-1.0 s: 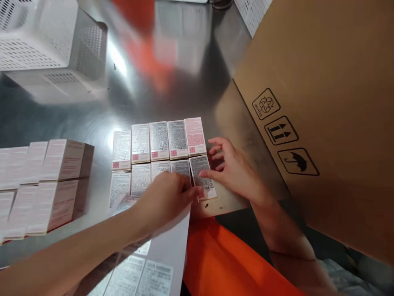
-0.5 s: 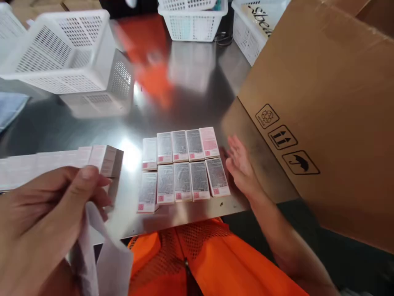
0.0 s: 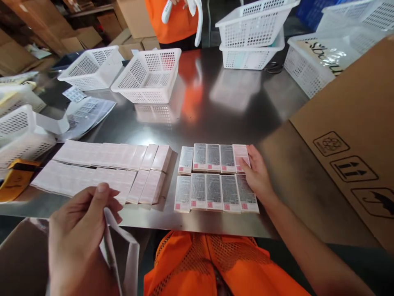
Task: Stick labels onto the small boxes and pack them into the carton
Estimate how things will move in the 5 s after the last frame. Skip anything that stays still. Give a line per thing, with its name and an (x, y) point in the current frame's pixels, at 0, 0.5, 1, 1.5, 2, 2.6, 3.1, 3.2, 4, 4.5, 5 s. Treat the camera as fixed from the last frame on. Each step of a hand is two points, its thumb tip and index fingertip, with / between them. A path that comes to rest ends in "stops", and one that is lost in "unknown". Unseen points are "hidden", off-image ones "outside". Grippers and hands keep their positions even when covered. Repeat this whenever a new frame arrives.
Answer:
large label backing sheet: (117, 255) (176, 219) (185, 203) (188, 208) (190, 211) (185, 187) (111, 127) stops
rectangular printed text label: hidden hidden hidden hidden hidden hidden (237, 165) (242, 156) (233, 156) stops
left hand: (109, 185)/(114, 192) (175, 158)/(174, 158) (177, 183)/(179, 187) (185, 177)/(185, 180) (193, 179)/(190, 182) (164, 154)/(163, 157) (148, 117)/(143, 116) (181, 135)/(178, 132) (229, 162)/(229, 176) stops
right hand: (239, 158)/(247, 145) (184, 197)/(190, 162) (196, 185)/(191, 182) (207, 179)/(194, 176) (210, 180)/(200, 178) unknown

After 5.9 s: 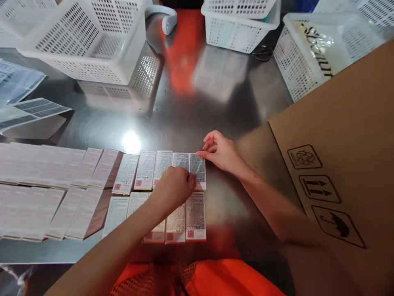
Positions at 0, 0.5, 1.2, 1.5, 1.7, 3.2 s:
rectangular printed text label: (198, 170) (193, 182) (193, 182) (193, 182) hidden hidden
small pink box: (126, 173) (126, 173) (126, 173) (136, 171) (122, 169) (115, 166)
small pink box: (163, 164) (163, 164) (163, 164) (163, 164) (163, 164) (147, 173)
small pink box: (116, 214) (116, 214) (116, 214) (118, 213) (106, 213) (90, 222)
small pink box: (156, 232) (156, 232) (156, 232) (156, 232) (156, 232) (128, 226)
left hand: (195, 175)/(188, 192) (135, 211)/(114, 234) (82, 274)/(104, 243) (81, 287)/(103, 243) (64, 286)/(84, 247) outside/(117, 263)
right hand: (196, 154)/(204, 142) (194, 200)/(188, 164) (132, 170)/(135, 157) (147, 171)/(148, 156) (123, 165)/(128, 149) (144, 163)/(151, 148)

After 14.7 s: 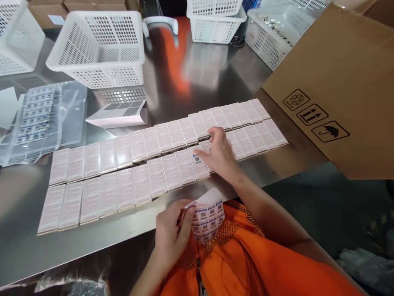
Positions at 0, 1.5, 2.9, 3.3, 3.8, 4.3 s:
QR code sticker sheet: (206, 215) (213, 217) (214, 198) (217, 206) (212, 225) (208, 221)
small QR code sticker: hidden hidden hidden (229, 188) (224, 145) (221, 149)
left hand: (190, 208)/(194, 204) (198, 203)/(195, 216) (199, 188)/(198, 183) (209, 188)/(202, 196) (204, 193)/(201, 199) (202, 193)/(198, 198)
right hand: (199, 148)/(211, 133) (210, 149)/(214, 153) (217, 193)/(212, 176) (233, 189)/(234, 184) (229, 143)/(228, 130) (226, 147)/(227, 133)

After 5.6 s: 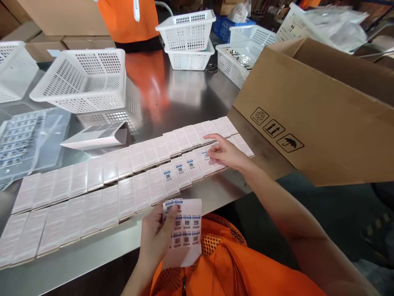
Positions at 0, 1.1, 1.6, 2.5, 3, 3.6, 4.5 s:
QR code sticker sheet: (183, 231) (180, 237) (200, 229) (203, 231) (191, 224) (193, 233) (191, 237)
small QR code sticker: hidden hidden hidden hidden hidden (216, 144) (213, 155)
left hand: (177, 203)/(176, 212) (175, 207)/(174, 215) (192, 216)/(196, 218) (195, 213)/(201, 215) (183, 200)/(183, 208) (181, 201)/(181, 213) (181, 204)/(180, 218)
right hand: (207, 153)/(206, 142) (204, 157)/(207, 144) (204, 156)/(209, 146) (204, 158)/(208, 146) (194, 195)/(192, 184) (218, 147)/(217, 144) (215, 154)/(216, 140)

